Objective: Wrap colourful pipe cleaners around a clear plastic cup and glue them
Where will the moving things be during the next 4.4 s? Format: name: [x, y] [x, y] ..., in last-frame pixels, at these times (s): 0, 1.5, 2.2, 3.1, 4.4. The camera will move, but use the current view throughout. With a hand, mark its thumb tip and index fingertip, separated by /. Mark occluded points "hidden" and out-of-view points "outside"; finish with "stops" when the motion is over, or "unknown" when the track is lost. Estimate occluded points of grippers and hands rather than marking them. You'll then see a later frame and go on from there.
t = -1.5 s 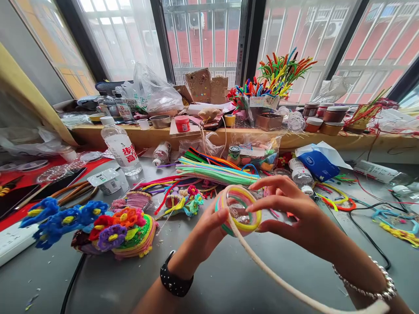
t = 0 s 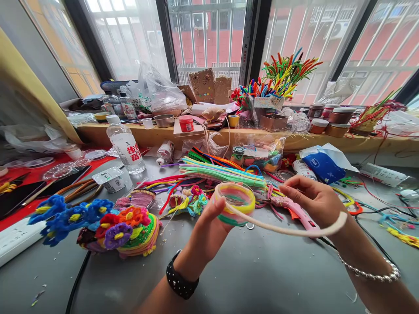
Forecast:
clear plastic cup wrapped in colourful pipe cleaners: [234, 203] [222, 192] [220, 191] [232, 198] [240, 204]
pink hot glue gun: [296, 211] [296, 207] [299, 200] [317, 195] [315, 200]
cream pipe cleaner: [278, 229] [247, 178] [244, 174] [264, 192] [287, 214]
left hand: [225, 196]/[237, 187] [208, 182]/[218, 177] [207, 182]/[218, 176] [220, 188]/[231, 184] [244, 223]/[231, 181]
right hand: [278, 188]/[284, 197] [288, 207]/[300, 205] [297, 207]/[308, 194] [310, 193]/[316, 195] [293, 211]/[304, 208]

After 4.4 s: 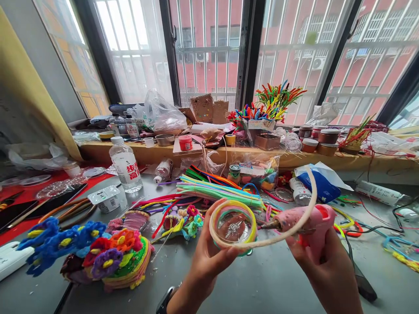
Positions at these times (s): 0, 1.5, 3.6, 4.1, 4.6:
pink hot glue gun: [308, 222] [315, 233] hidden hidden hidden
cream pipe cleaner: [278, 238] [283, 240] [277, 233] [274, 232] [271, 233]
right hand: [287, 234]/[299, 231] [291, 242]/[302, 234] unknown

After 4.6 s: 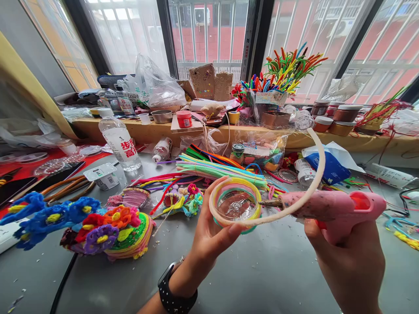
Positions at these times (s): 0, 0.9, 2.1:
clear plastic cup wrapped in colourful pipe cleaners: [236, 205] [238, 207] [244, 211]
cream pipe cleaner: [283, 214] [282, 216] [284, 226]
left hand: [241, 224]/[225, 175] [243, 228]/[228, 177] [247, 232]/[230, 176]

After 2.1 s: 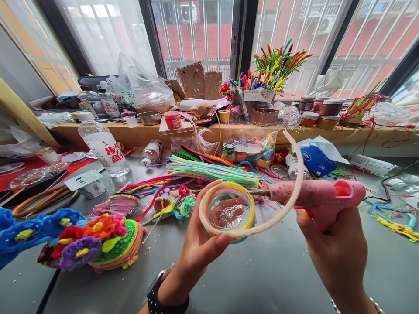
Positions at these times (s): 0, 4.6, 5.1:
clear plastic cup wrapped in colourful pipe cleaners: [229, 212] [240, 222] [239, 219]
pink hot glue gun: [319, 197] hidden [316, 189]
cream pipe cleaner: [268, 224] [281, 251] [286, 244]
left hand: [230, 234]/[216, 177] [243, 255]/[234, 185] [245, 245]/[234, 188]

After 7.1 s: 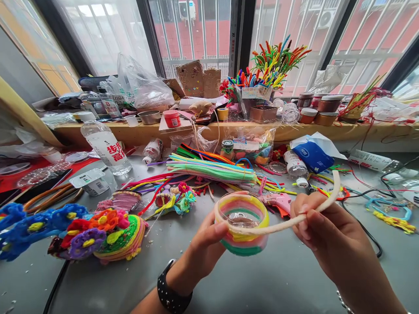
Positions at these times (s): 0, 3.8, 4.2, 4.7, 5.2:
clear plastic cup wrapped in colourful pipe cleaners: [242, 224] hidden [201, 226] [196, 210] [195, 209]
cream pipe cleaner: [282, 226] [229, 228] [228, 214] [220, 195] [219, 194]
right hand: [308, 213]/[303, 219] [229, 198]/[240, 179] [230, 197]/[219, 193] [278, 242]/[213, 172] [287, 228]/[218, 172]

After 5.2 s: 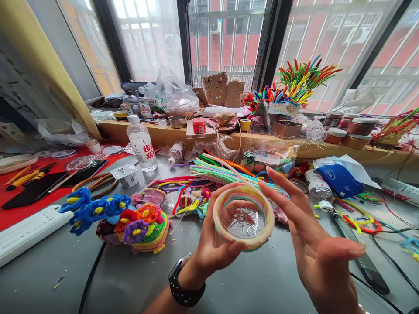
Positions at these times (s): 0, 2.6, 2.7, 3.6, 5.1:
clear plastic cup wrapped in colourful pipe cleaners: [244, 217] [228, 208] [227, 208] [248, 210] [241, 205]
cream pipe cleaner: [267, 208] [221, 174] [221, 174] [248, 195] [285, 205]
right hand: [351, 253]/[262, 186] [204, 283]/[259, 196] [205, 286]/[256, 196] [257, 224]/[260, 196] [310, 207]/[317, 179]

